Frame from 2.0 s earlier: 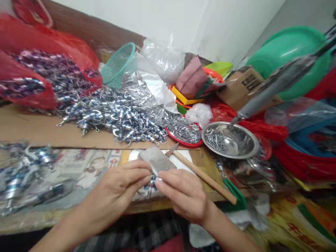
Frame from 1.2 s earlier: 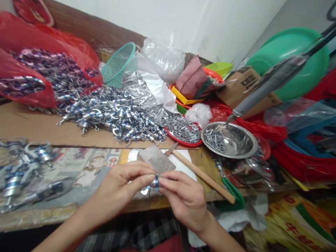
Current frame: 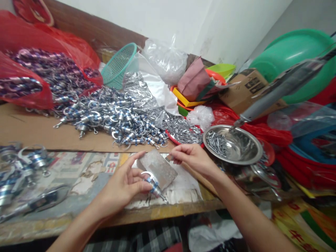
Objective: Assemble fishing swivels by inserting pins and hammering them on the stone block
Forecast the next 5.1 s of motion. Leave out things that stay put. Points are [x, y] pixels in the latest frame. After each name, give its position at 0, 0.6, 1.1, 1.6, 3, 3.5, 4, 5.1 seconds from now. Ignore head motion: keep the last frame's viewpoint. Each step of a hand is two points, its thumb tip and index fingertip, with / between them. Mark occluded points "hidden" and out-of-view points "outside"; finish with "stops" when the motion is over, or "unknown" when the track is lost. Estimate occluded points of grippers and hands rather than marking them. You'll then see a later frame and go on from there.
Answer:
wooden-handled hammer: [196, 174] [196, 174] [196, 174] [196, 174] [200, 182] [198, 183] stops
blue and silver hooked swivel: [154, 187] [155, 187] [154, 186] [155, 188] [155, 188] [157, 183] [158, 181] [159, 184]
left hand: [154, 182]/[145, 154] [154, 183]/[146, 155] [154, 184]/[146, 155] [155, 184]/[147, 156] [154, 183]/[151, 162] [153, 181]/[156, 182] [155, 182]/[155, 166] [157, 185]/[159, 189]
right hand: [171, 153]/[168, 157] [157, 172]/[154, 176] [164, 173]/[157, 175] [146, 178]/[142, 176] [194, 185]/[189, 167] [186, 139]/[183, 139] [167, 168]/[161, 169] [172, 198]/[158, 192]

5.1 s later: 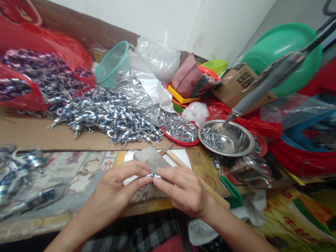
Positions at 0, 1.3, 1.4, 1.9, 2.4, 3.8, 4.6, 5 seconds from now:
wooden-handled hammer: [190, 172] [190, 172] [190, 172] [190, 172] [190, 172] [196, 187] [186, 164] [187, 165]
left hand: [152, 177]/[153, 182] [150, 177]/[143, 153] [150, 177]/[143, 153] [150, 177]/[144, 154] [151, 179]/[151, 162] [151, 177]/[144, 152] [151, 177]/[150, 176] [150, 177]/[152, 177]
right hand: [166, 188]/[152, 184] [164, 155]/[162, 156] [158, 168]/[151, 173] [164, 183]/[147, 176] [165, 188]/[147, 178] [191, 188]/[175, 171] [178, 159]/[175, 156] [185, 136]/[180, 135]

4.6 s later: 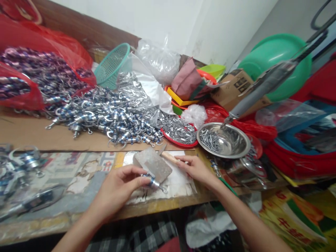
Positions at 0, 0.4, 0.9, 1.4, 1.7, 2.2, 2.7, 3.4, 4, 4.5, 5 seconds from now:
left hand: [151, 178]/[150, 177] [150, 178]/[152, 178] [149, 176]/[149, 161] [149, 176]/[151, 157] [149, 178]/[157, 176] [149, 176]/[151, 180] [153, 181]/[150, 161] [151, 179]/[143, 154] stops
right hand: [178, 160]/[174, 157] [184, 138]/[179, 136] [165, 151]/[161, 150] [155, 172]/[150, 157] [157, 175]/[152, 160] [163, 191]/[151, 189] [157, 185]/[150, 182] [182, 136]/[177, 135] [144, 170]/[143, 172] [145, 171]/[141, 171] [181, 166]/[180, 163]

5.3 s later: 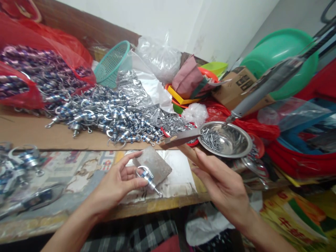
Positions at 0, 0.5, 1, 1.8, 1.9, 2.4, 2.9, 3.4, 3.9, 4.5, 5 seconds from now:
wooden-handled hammer: [206, 168] [191, 174] [181, 159] [196, 167] stops
blue and silver hooked swivel: [149, 180] [145, 180] outside stops
blue and silver hooked swivel: hidden hidden hidden [146, 165] [145, 169] [146, 170] [147, 173] [149, 178] [150, 176] [149, 182] [148, 181]
left hand: [150, 178]/[142, 154] [135, 176]/[127, 151] [95, 137]/[98, 132] [144, 166]/[151, 161] [146, 171]/[153, 165] [149, 173]/[157, 165] [144, 171]/[144, 168] [148, 176]/[148, 179] [149, 172]/[145, 159] [150, 175]/[142, 152] [148, 176]/[137, 150]
right hand: [194, 173]/[187, 155] [188, 175]/[181, 159] [180, 146]/[176, 142] [180, 134]/[178, 133] [180, 133]/[178, 133] [151, 168]/[147, 167] [156, 185]/[146, 181] [160, 195]/[150, 190] [157, 186]/[147, 184] [179, 138]/[174, 137] [171, 144]/[170, 145]

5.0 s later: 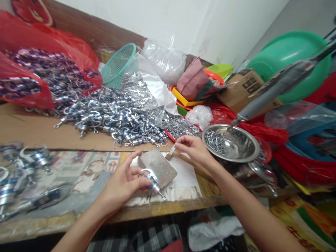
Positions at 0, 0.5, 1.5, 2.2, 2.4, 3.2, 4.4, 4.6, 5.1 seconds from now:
wooden-handled hammer: [196, 166] [196, 166] [200, 169] [207, 193] [204, 192] [196, 172] stops
blue and silver hooked swivel: [153, 183] [154, 185] [153, 184] [153, 183] [153, 184] [160, 178] [161, 180] [159, 181] [155, 182]
left hand: [153, 178]/[142, 151] [154, 179]/[143, 152] [153, 178]/[144, 153] [154, 179]/[142, 152] [154, 178]/[142, 152] [154, 175]/[158, 175] [155, 179]/[159, 180] [156, 180]/[158, 184] [158, 187]/[155, 169]
right hand: [175, 146]/[175, 147] [151, 174]/[148, 171] [188, 167]/[189, 165] [202, 194]/[185, 177] [198, 195]/[180, 176] [184, 140]/[181, 138] [161, 186]/[159, 173] [170, 190]/[157, 186] [160, 190]/[154, 184]

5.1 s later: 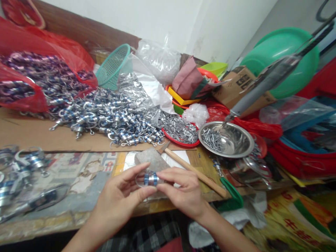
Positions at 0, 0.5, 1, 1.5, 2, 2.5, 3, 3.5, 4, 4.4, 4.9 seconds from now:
wooden-handled hammer: [191, 169] [191, 169] [191, 169] [191, 169] [191, 169] [199, 177] [189, 168] stops
blue and silver hooked swivel: [151, 180] [151, 184] [150, 182] [146, 181] [149, 182] [149, 181] [150, 182] [154, 177] [155, 178] [155, 177] [159, 179]
left hand: [154, 184]/[151, 167] [151, 177]/[148, 155] [149, 177]/[142, 151] [150, 177]/[142, 151] [150, 178]/[142, 153] [149, 177]/[141, 152] [150, 178]/[148, 170] [151, 177]/[154, 177] [153, 176]/[156, 178] [153, 178]/[152, 164] [152, 178]/[154, 180]
right hand: [156, 187]/[150, 181] [182, 136]/[178, 130] [164, 156]/[162, 158] [152, 183]/[145, 185] [178, 163]/[175, 157] [195, 180]/[183, 163] [179, 167]/[174, 157] [179, 133]/[177, 135] [177, 134]/[176, 134] [165, 158]/[161, 159] [158, 185]/[159, 172]

